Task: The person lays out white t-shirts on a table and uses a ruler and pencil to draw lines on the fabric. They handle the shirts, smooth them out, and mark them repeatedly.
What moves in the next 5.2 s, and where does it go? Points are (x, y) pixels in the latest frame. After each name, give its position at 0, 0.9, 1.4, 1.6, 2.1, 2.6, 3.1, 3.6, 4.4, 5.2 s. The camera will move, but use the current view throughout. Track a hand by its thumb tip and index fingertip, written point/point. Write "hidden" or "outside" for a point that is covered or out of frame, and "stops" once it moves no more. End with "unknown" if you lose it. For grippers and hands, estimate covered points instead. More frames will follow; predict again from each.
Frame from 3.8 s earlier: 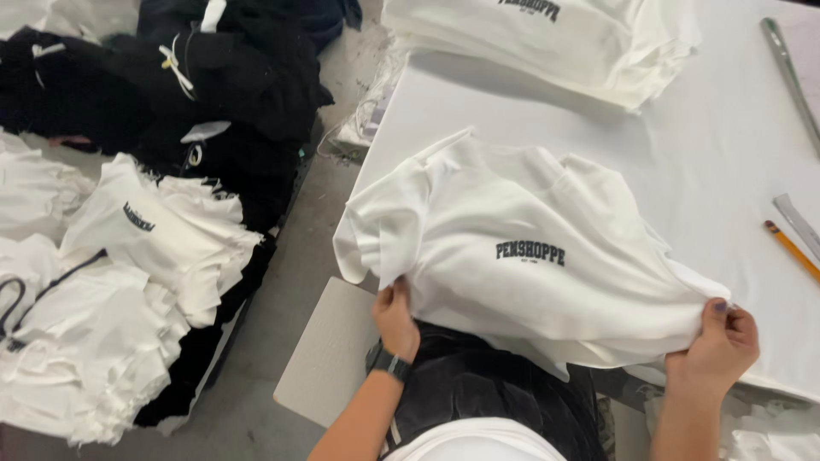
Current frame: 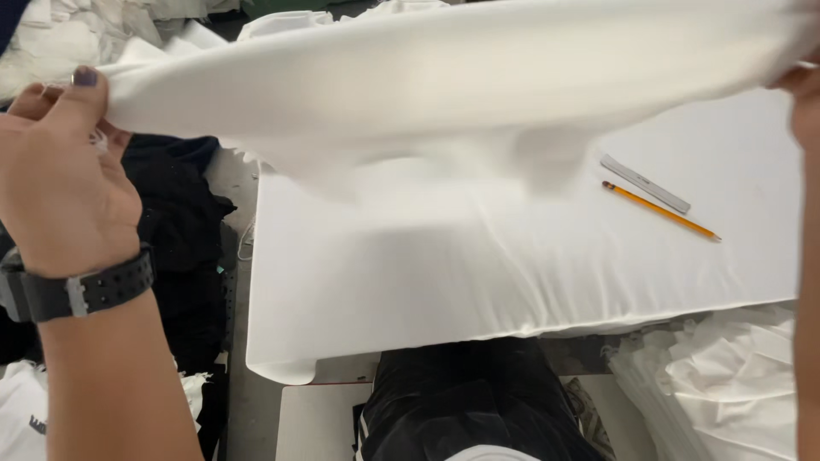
white t-shirt with black logo: (442, 96) (439, 282) (441, 276) (440, 278) (440, 276) (437, 272) (437, 268) (429, 272) stops
yellow pencil: (661, 211) (661, 211) (661, 211) (661, 211) (661, 211) (661, 211) (661, 211) (694, 214) stops
left hand: (85, 84)/(71, 93) (310, 298)/(284, 285) (505, 272)/(489, 238) (506, 271)/(489, 238) (504, 274)/(489, 238) (559, 261)/(562, 225) (557, 253)/(557, 228) (533, 209)/(536, 201) (563, 248)/(556, 222) (488, 199)/(472, 208)
right hand: (797, 22)/(774, 1) (652, 265)/(648, 261) (601, 234)/(605, 227) (552, 216)/(555, 222) (549, 198)/(567, 209) (574, 207)/(586, 213) (640, 202)/(636, 197) (647, 197)/(661, 185) (645, 196)/(656, 188) (642, 197)/(654, 188)

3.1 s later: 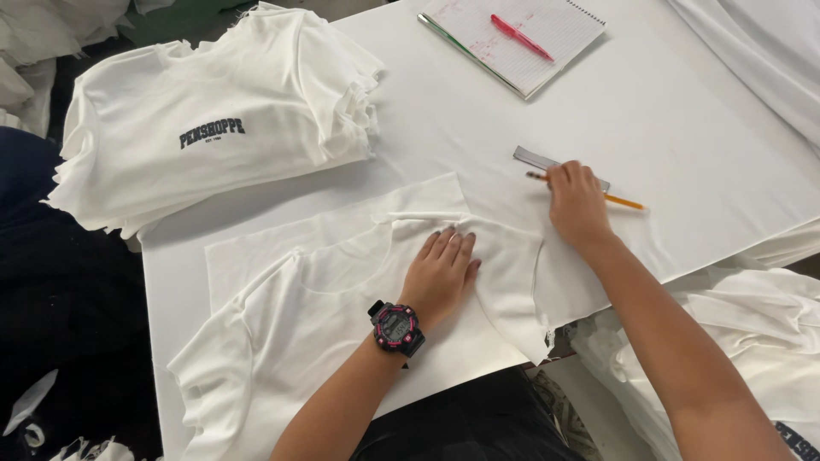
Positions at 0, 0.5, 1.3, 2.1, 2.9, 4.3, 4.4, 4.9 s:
yellow pencil: (589, 192) (610, 191) (608, 194) (611, 196) (540, 221) (619, 230) (619, 230) (614, 248)
short gray ruler: (559, 166) (558, 169) (559, 173) (560, 175) (508, 223) (559, 190) (565, 188) (526, 218)
left hand: (481, 268)/(475, 242) (451, 222)/(453, 211) (485, 263)/(475, 233) (402, 222)/(390, 232) (480, 281)/(471, 248) (494, 266)/(478, 231) (504, 265)/(483, 228) (558, 281)/(554, 256)
right hand: (556, 190)/(552, 185) (562, 182)/(574, 166) (559, 183)/(569, 171) (557, 185)/(567, 172) (518, 241)/(513, 226) (562, 207)/(576, 204) (566, 206)/(580, 205) (548, 237)/(546, 233)

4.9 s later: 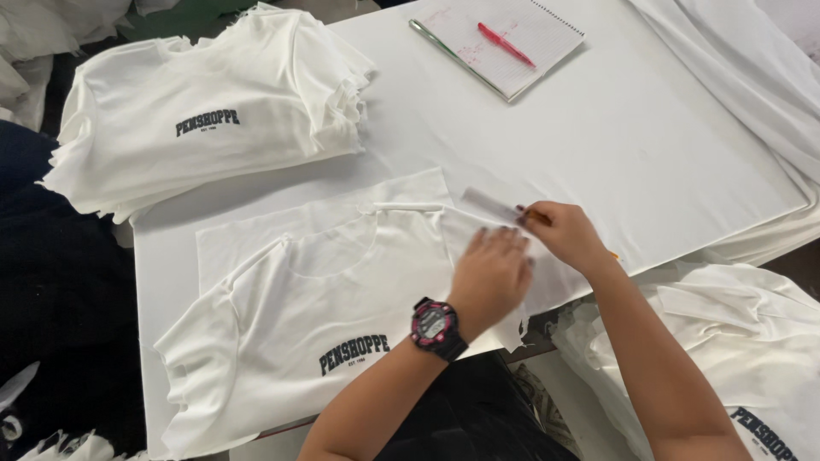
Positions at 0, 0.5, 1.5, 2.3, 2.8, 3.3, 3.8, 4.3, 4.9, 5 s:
yellow pencil: (589, 242) (549, 240) (547, 242) (547, 242) (555, 247) (563, 249) (587, 216) (578, 229) (556, 221) (559, 219)
short gray ruler: (507, 213) (486, 227) stops
left hand: (535, 270)/(532, 247) (490, 263)/(467, 232) (456, 254)/(444, 228) (482, 262)/(466, 234) (496, 266)/(479, 235) (511, 274)/(494, 235) stops
right hand: (528, 231)/(527, 228) (494, 242)/(507, 239) (499, 243)/(508, 245) (492, 241)/(509, 244) (492, 238)/(518, 239) (517, 241)/(527, 231) (639, 196)/(583, 217) (567, 231)/(576, 240) (528, 232)/(541, 239) (528, 229)/(543, 237)

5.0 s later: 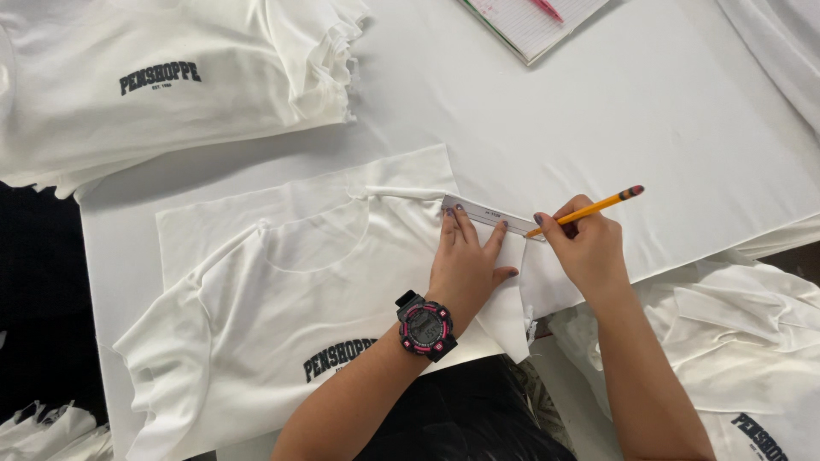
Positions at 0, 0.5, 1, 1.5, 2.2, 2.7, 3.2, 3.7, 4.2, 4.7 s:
white t-shirt with black logo: (324, 301) (324, 301) (324, 301) (324, 301) (339, 302) (342, 293) (331, 298) (332, 293) stops
yellow pencil: (583, 213) (608, 188) (513, 184) (538, 219) (490, 234) (495, 221) (301, 274) (309, 276) stops
short gray ruler: (495, 218) (494, 219) (492, 219) (488, 222) (490, 226) (490, 212) (300, 262) (311, 256) stops
left hand: (520, 276)/(504, 230) (519, 279)/(504, 232) (520, 280)/(497, 232) (514, 271)/(503, 224) (206, 274)/(190, 293) (188, 287)/(173, 306) (192, 301)/(160, 290) (155, 279)/(157, 294) (188, 269)/(183, 289) (156, 315)/(137, 333)
right hand: (546, 222)/(562, 231) (530, 213)/(546, 199) (466, 201)/(475, 201) (500, 202)/(484, 196) (483, 226)/(472, 217) (482, 207)/(476, 204) (295, 272)/(280, 268) (308, 269)/(296, 266) (315, 267)/(303, 267) (315, 268)/(300, 265)

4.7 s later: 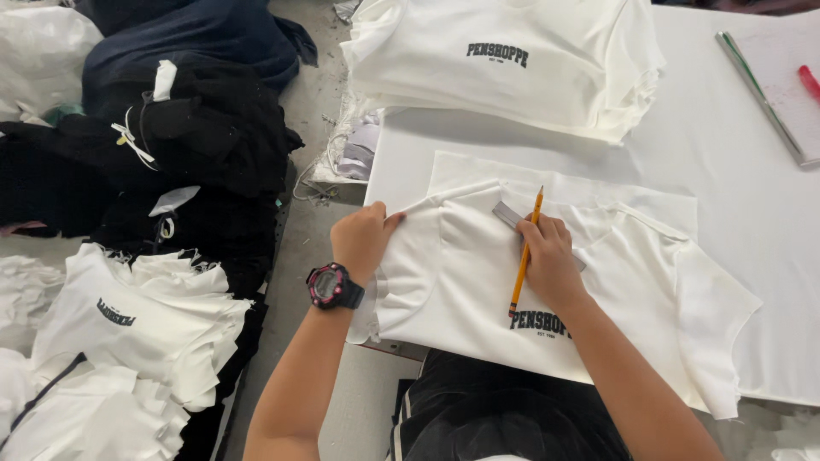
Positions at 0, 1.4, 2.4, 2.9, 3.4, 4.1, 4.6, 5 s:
yellow pencil: (527, 251) (471, 248) (464, 244) (469, 243) (467, 250) (470, 250) (480, 233) (531, 197)
short gray ruler: (538, 236) (472, 218) (395, 232) (394, 231) (395, 232) (396, 234) (396, 233) (410, 238)
left hand: (403, 225)/(381, 232) (401, 286)/(399, 265) (450, 265)/(425, 233) (459, 256)/(432, 226) (460, 258)/(433, 227) (462, 259)/(434, 228) (461, 257)/(433, 228) (480, 265)/(447, 231)
right hand: (530, 248)/(520, 240) (468, 241)/(448, 239) (456, 235)/(452, 229) (457, 234)/(457, 231) (461, 239)/(457, 238) (463, 241)/(460, 240) (459, 221)/(453, 208) (483, 211)/(494, 205)

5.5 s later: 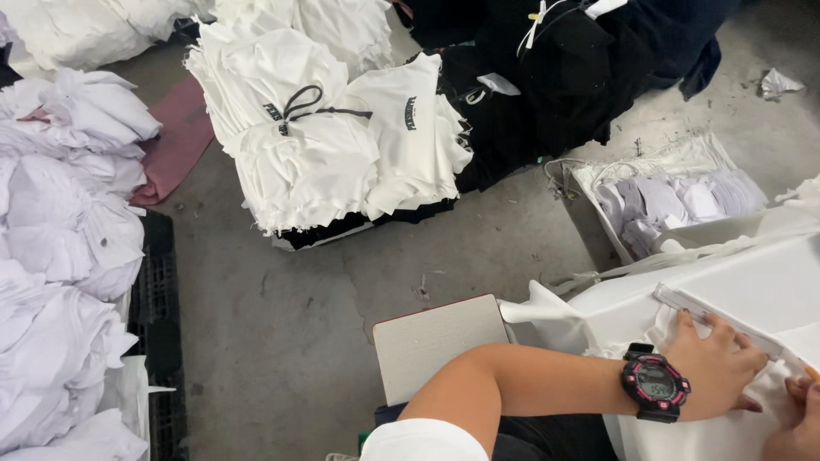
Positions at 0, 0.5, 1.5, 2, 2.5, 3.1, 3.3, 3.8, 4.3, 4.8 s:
yellow pencil: (812, 375) outside (802, 425) (796, 384) (818, 439) outside outside outside (812, 306) (768, 296)
left hand: (770, 412)/(760, 352) (752, 417)/(758, 359) (754, 412)/(757, 357) (758, 410)/(763, 358) (762, 414)/(769, 364) (760, 413)/(766, 362) (760, 411)/(768, 362) (746, 409)/(764, 361) (748, 398)/(743, 363) (730, 393)/(724, 366)
right hand: outside/(801, 377) outside (807, 386)/(807, 375) (785, 357)/(795, 354) (801, 394)/outside (796, 383)/(805, 395) (795, 385)/(801, 393) (799, 383)/(804, 375) (715, 313)/(718, 308) (701, 316)/(697, 310)

